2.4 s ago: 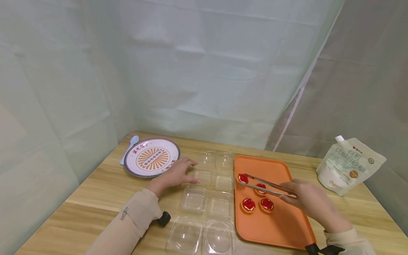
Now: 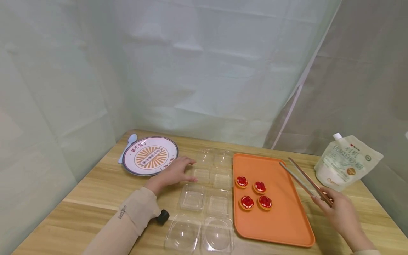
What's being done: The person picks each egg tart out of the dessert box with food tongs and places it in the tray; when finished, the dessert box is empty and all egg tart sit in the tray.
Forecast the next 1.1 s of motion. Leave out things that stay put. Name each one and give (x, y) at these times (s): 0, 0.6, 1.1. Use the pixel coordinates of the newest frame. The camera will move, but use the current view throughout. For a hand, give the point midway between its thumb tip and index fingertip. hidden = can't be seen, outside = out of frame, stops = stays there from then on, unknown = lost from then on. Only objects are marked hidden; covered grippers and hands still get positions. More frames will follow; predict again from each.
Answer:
metal food tongs: (307, 183) (317, 194) (320, 200)
right hand: (308, 194) (323, 205) (325, 210)

